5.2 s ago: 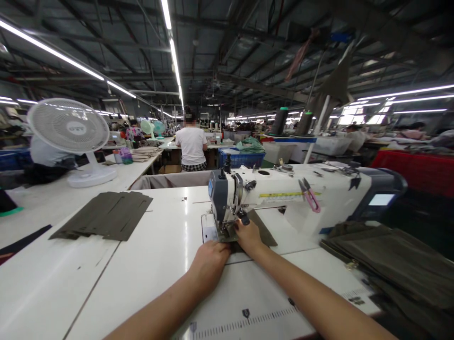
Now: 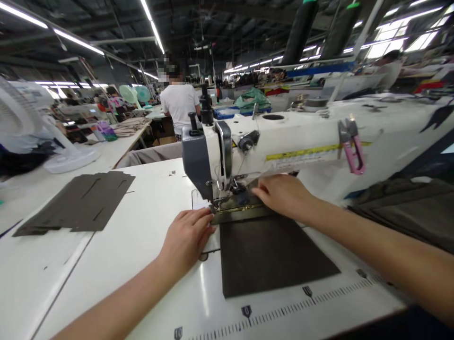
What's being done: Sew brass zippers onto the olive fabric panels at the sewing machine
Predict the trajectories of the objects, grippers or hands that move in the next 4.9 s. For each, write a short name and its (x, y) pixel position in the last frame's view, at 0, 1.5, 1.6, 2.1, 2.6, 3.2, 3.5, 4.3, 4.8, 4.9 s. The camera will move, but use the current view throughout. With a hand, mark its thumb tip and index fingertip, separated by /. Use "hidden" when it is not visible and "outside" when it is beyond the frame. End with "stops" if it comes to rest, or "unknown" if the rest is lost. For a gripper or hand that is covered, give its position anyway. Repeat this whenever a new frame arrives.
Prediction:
olive fabric panel with brass zipper: (266, 241) (260, 241) (259, 239) (259, 239) (256, 234) (256, 232) (256, 232) (245, 273) (270, 252) (268, 230)
left hand: (212, 226)/(216, 221) (214, 223)/(219, 221) (216, 223)/(219, 221) (216, 220)/(218, 222) (215, 217)/(216, 219) (214, 216)/(215, 220) (212, 218)/(214, 220) (235, 245)/(235, 238) (219, 217)/(220, 218) (214, 215)/(216, 216)
right hand: (252, 196)/(260, 198) (228, 226)/(222, 213) (228, 227)/(222, 214) (228, 225)/(223, 215) (228, 219)/(221, 213) (226, 212)/(223, 216) (234, 222)/(233, 203) (265, 256)/(283, 286) (192, 287)/(199, 250) (223, 238)/(220, 225)

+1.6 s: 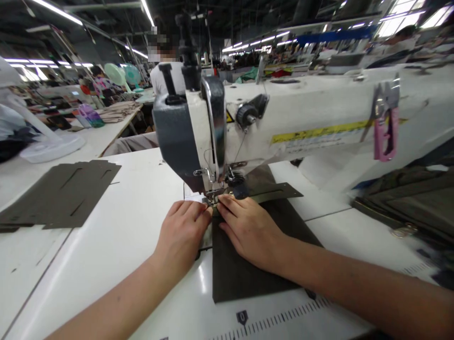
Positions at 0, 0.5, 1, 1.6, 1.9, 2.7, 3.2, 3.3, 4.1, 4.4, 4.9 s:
olive fabric panel with brass zipper: (257, 236) (258, 235) (254, 230) (254, 228) (254, 228) (241, 284) (271, 254) (269, 228) (260, 249) (260, 245) (256, 252)
left hand: (209, 219)/(213, 215) (209, 216)/(211, 217) (209, 211)/(210, 214) (207, 210)/(208, 215) (204, 212)/(207, 215) (230, 246)/(230, 238) (211, 214)/(212, 215) (205, 212)/(207, 214) (210, 241)/(221, 233) (210, 246)/(218, 237) (200, 233)/(208, 220)
right hand: (222, 223)/(217, 208) (223, 220)/(217, 209) (223, 214)/(215, 206) (221, 206)/(217, 210) (229, 216)/(229, 196) (269, 271)/(289, 304) (180, 292)/(189, 249) (216, 237)/(214, 221) (264, 183)/(255, 191) (257, 183)/(261, 192) (223, 230)/(209, 220)

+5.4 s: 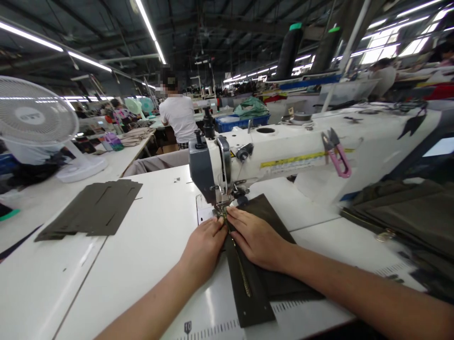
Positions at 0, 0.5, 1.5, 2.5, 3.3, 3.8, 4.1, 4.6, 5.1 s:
olive fabric panel with brass zipper: (261, 250) (255, 241) (258, 235) (248, 224) (252, 224) (250, 216) (250, 212) (247, 213) (246, 207)
left hand: (224, 234)/(231, 228) (223, 228)/(227, 225) (224, 247)/(231, 243) (216, 237)/(227, 229) (222, 239)/(230, 232) (217, 240)/(229, 228) (219, 241)/(228, 238) (222, 235)/(228, 233) (218, 227)/(225, 225)
right hand: (234, 232)/(225, 217) (230, 227)/(223, 216) (254, 287)/(232, 257) (229, 214)/(232, 213) (239, 265)/(225, 235) (233, 247)/(224, 226) (237, 240)/(228, 236) (240, 237)/(227, 231) (229, 226)/(222, 217)

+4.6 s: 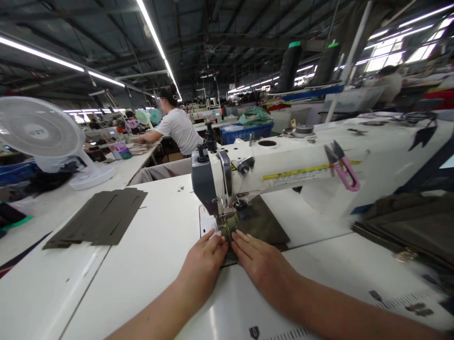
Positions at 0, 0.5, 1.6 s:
left hand: (225, 250)/(232, 246) (221, 240)/(229, 239) (221, 234)/(222, 241)
right hand: (244, 252)/(231, 244) (233, 239)/(226, 229) (231, 229)/(223, 229)

